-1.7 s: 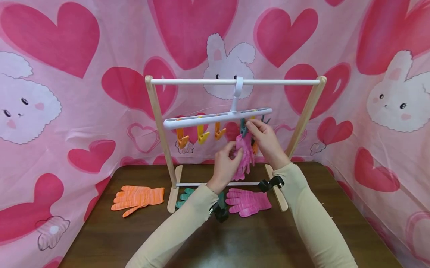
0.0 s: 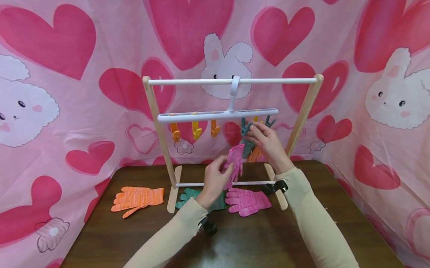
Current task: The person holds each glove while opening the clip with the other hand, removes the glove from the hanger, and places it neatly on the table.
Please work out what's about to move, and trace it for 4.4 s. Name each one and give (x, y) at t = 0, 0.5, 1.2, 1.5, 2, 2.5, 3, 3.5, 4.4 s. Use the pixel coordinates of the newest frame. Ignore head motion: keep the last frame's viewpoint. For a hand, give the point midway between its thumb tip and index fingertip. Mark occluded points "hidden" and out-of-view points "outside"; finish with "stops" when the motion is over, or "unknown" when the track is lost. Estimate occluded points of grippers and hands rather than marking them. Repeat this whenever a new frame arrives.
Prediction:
pink knit glove: (234, 164) (231, 169) (235, 184) (242, 193) (253, 213) (251, 225) (255, 228) stops
left hand: (234, 163) (231, 169) (235, 187) (242, 197) (253, 217) (261, 235) (258, 237) stops
right hand: (250, 125) (255, 134) (270, 164) (275, 172) (279, 179) (280, 183) (280, 184) (276, 191) (274, 198)

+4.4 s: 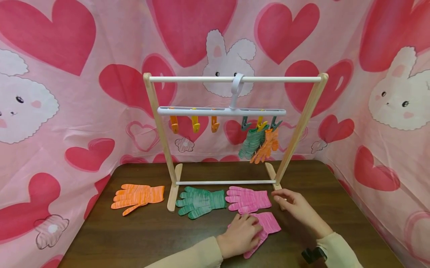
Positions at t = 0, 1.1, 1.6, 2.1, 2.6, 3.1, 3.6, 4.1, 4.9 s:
green knit glove: (251, 144) (251, 144) (251, 144) (254, 142) (253, 146) (254, 155) (256, 159) (256, 158) (255, 164)
left hand: (262, 238) (244, 162) (244, 145) (252, 136) (253, 138) (253, 142) (254, 146) (256, 146) (253, 152)
right hand: (275, 197) (278, 160) (274, 142) (270, 133) (267, 128) (265, 128) stops

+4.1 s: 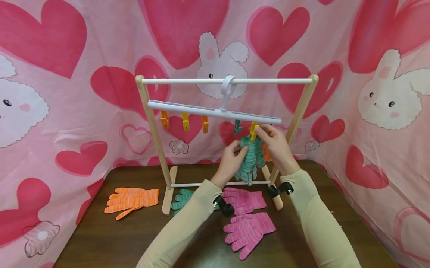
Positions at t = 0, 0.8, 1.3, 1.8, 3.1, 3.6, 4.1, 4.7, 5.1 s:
green knit glove: (250, 159) (248, 164) (240, 169) (231, 175) (205, 203) (202, 223) (205, 229) (203, 233) (202, 233)
left hand: (250, 147) (247, 152) (239, 160) (230, 166) (205, 204) (214, 227) (216, 231) (211, 235) (212, 235)
right hand: (256, 127) (256, 127) (257, 127) (257, 134) (262, 168) (263, 171) stops

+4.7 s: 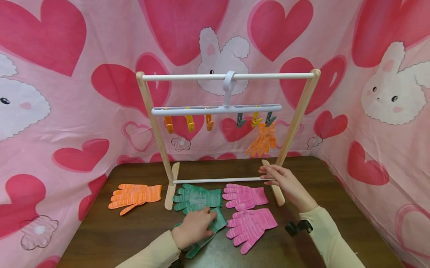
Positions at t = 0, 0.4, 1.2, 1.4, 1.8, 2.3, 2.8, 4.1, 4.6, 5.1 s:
orange knit glove: (263, 141) (263, 141) (263, 141) (263, 141) (263, 141) (263, 141) (264, 134) (264, 146) (261, 151) (260, 156)
left hand: (214, 232) (215, 232) (216, 223) (224, 206) (242, 173) (245, 149) (252, 138) (263, 142) (265, 148) (265, 148)
right hand: (265, 169) (266, 170) (271, 160) (272, 151) (275, 136) (275, 132) (276, 134) (278, 125) stops

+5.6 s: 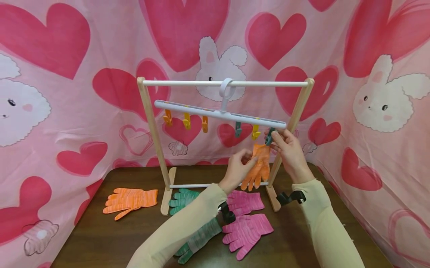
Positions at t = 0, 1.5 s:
orange knit glove: (258, 167) (203, 189)
left hand: (258, 159) (200, 183)
right hand: (272, 130) (276, 145)

